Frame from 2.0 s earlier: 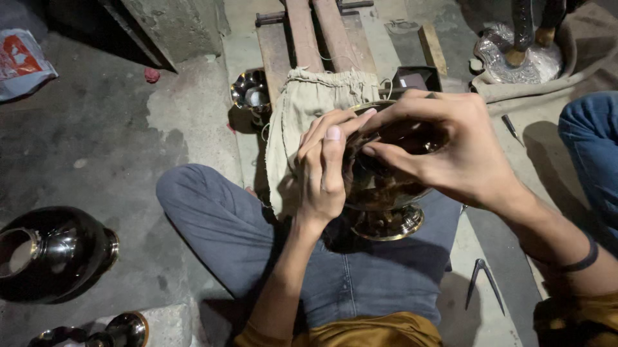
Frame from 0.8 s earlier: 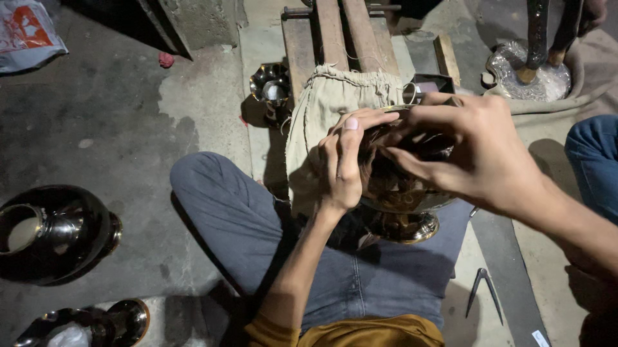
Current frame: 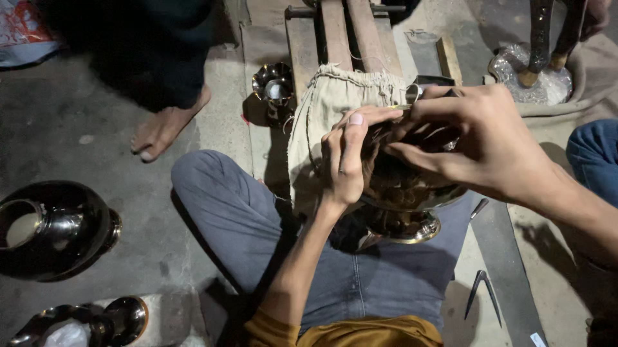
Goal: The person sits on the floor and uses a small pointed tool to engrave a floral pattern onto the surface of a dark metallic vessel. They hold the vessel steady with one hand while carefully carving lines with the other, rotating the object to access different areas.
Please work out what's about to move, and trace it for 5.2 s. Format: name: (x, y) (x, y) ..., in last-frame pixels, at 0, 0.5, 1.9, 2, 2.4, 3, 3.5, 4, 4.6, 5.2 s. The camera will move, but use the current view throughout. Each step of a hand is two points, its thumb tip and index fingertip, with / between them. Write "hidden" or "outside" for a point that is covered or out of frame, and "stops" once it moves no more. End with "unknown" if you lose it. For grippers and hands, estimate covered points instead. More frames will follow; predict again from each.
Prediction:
black metal vase with gold rim: (409, 170) (406, 170) (396, 171) (396, 170) (394, 171) (395, 170) (392, 170) (389, 170) (382, 169) (352, 170)
pointed engraving tool with brown handle: (427, 116) (425, 120) (420, 140) (420, 138) (423, 140) (428, 141) (428, 142) (427, 143) (453, 248) (406, 247)
left hand: (354, 118)/(394, 113) (350, 119)/(389, 113) (335, 120)/(375, 115) (333, 120)/(375, 114) (333, 119)/(373, 114) (334, 118)/(375, 112) (330, 119)/(370, 114) (325, 117)/(367, 112) (313, 119)/(352, 115) (308, 129)/(330, 114)
right hand: (403, 148)/(403, 131) (405, 159)/(397, 139) (413, 182)/(401, 164) (409, 179)/(398, 159) (412, 184)/(402, 167) (423, 185)/(407, 168) (422, 188)/(406, 170) (417, 190)/(405, 176) (477, 203)/(458, 214) (374, 235)/(380, 219)

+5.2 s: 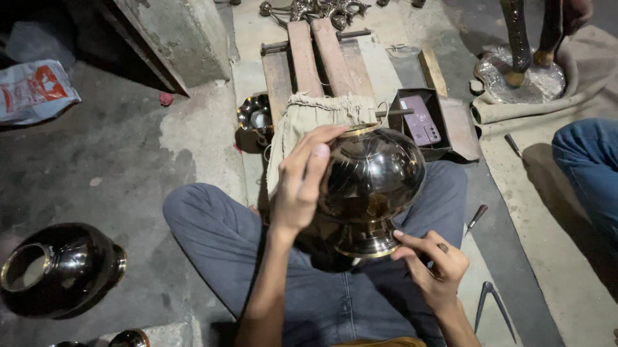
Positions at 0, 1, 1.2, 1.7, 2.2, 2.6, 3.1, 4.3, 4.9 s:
black metal vase with gold rim: (368, 183) (360, 182) (366, 182) (358, 183) (372, 183) (384, 181) stops
pointed engraving tool with brown handle: (435, 258) (422, 266) (423, 263) (419, 252) (434, 155) (444, 145) (448, 141) (445, 131) (437, 129)
left hand: (319, 148)/(340, 130) (294, 144)/(325, 125) (347, 145)/(361, 130) (339, 127)/(355, 127) (342, 124)/(372, 121) (355, 122)/(385, 119) (351, 118)/(387, 119) (353, 112)/(389, 118) (349, 114)/(382, 118)
right hand: (399, 248)/(403, 231) (389, 247)/(392, 234) (391, 247)/(394, 232) (398, 245)/(391, 228) (396, 168)/(418, 112) (403, 152)/(412, 132) (413, 147)/(419, 137) (411, 152)/(415, 139) (412, 155)/(410, 141)

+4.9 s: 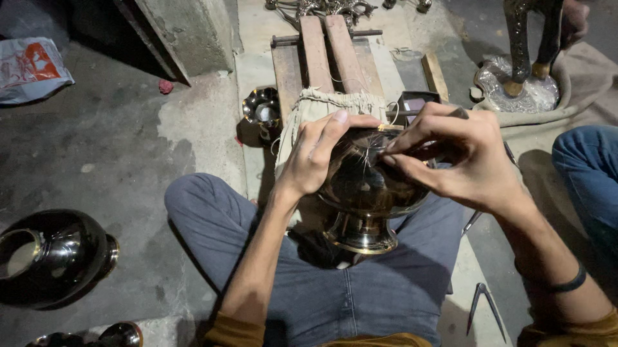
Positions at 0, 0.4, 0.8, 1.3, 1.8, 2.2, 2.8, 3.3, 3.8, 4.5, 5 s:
black metal vase with gold rim: (373, 181) (370, 182) (370, 181) (368, 181) (367, 181) (365, 180) (362, 182) (361, 184) (362, 184) (352, 183) (356, 184)
pointed engraving tool with brown handle: (425, 135) (424, 138) (416, 133) (410, 131) (405, 130) (404, 132) (400, 130) (396, 130) (396, 131) (386, 132) (455, 171)
left hand: (340, 114)/(372, 121) (336, 115)/(369, 124) (335, 116)/(368, 125) (331, 113)/(365, 124) (330, 114)/(363, 123) (328, 114)/(362, 123) (323, 111)/(360, 124) (323, 112)/(360, 122) (320, 113)/(359, 123) (314, 114)/(350, 124) (316, 115)/(351, 125)
right hand: (399, 159)/(398, 145) (396, 159)/(394, 145) (393, 162)/(392, 149) (391, 162)/(388, 150) (391, 165)/(387, 154) (390, 165)/(386, 154) (379, 161)/(379, 150) (381, 165)/(380, 155) (382, 167)/(381, 157) (383, 172)/(379, 163) (445, 184)/(456, 168)

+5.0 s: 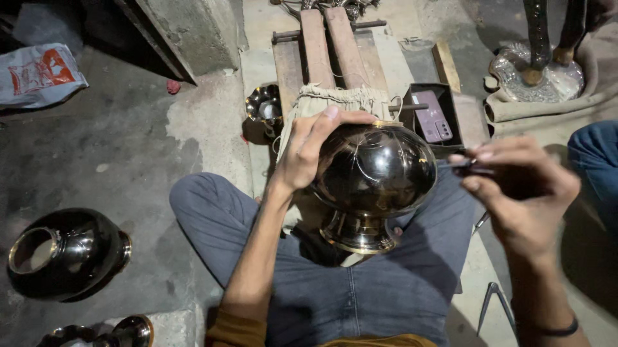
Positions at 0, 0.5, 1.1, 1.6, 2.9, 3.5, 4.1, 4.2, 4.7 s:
pointed engraving tool with brown handle: (478, 164) (470, 183) (438, 181) (438, 183) (443, 178) (447, 186) (456, 196) (453, 196) (447, 185)
left hand: (331, 110)/(368, 119) (316, 110)/(358, 121) (319, 108)/(360, 120) (319, 109)/(361, 120) (319, 109)/(362, 119) stops
right hand: (467, 178)/(479, 161) (441, 184)/(455, 178) (399, 187)/(410, 171) (395, 187)/(407, 178) (401, 196)/(406, 180) (401, 207)/(405, 196) (409, 220)/(412, 206) (407, 221)/(412, 207) (404, 201)/(410, 185)

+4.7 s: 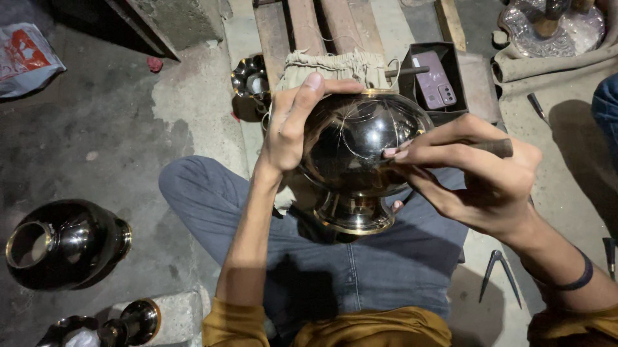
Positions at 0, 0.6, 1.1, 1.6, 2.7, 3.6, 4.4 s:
black metal vase with gold rim: (365, 154) (367, 153) (365, 154) (360, 155) (350, 156) (349, 156) (341, 159)
pointed engraving tool with brown handle: (450, 151) (452, 153) (455, 162) (447, 168) (430, 170) (429, 171) (451, 188)
left hand: (310, 79)/(357, 89) (312, 78)/(358, 86) (309, 79)/(356, 88) (304, 79)/(350, 90) (297, 85)/(340, 94) (295, 85)/(337, 92) (279, 99)/(321, 102)
right hand: (406, 171)/(412, 154) (407, 177)/(410, 161) (407, 189)/(412, 174) (400, 189)/(405, 174) (392, 189)/(393, 176) (392, 186)/(392, 174) (436, 191)/(441, 183)

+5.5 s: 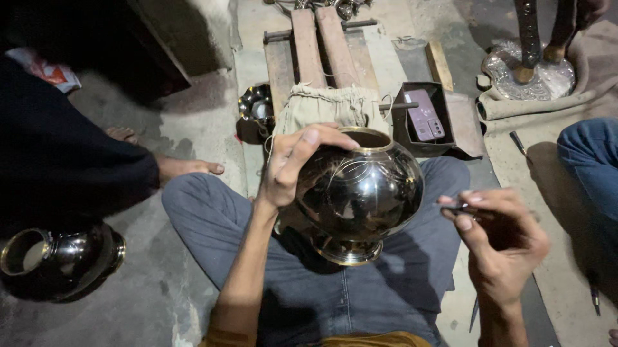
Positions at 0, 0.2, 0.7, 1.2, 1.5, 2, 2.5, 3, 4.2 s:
black metal vase with gold rim: (358, 191) (372, 188) (377, 182) (402, 180) (404, 181) (401, 181) (395, 181) (392, 181) (386, 181)
pointed engraving tool with brown handle: (473, 210) (485, 205) (430, 138) (448, 132) (452, 133) (446, 131) (431, 131) (422, 130) (408, 124)
left hand: (310, 132)/(347, 144) (329, 121)/(365, 138) (347, 103)/(380, 120) (373, 99)/(405, 115) (374, 100)/(408, 117) (369, 101)/(405, 117) (357, 103)/(394, 118) (349, 104)/(388, 119) (339, 104)/(379, 120)
right hand: (463, 215)/(470, 207) (451, 206)/(464, 201) (397, 168)/(399, 143) (419, 164)/(416, 142) (427, 164)/(427, 146) (421, 166)/(423, 151) (410, 170)/(407, 151) (405, 172)/(400, 159) (406, 181)/(402, 168)

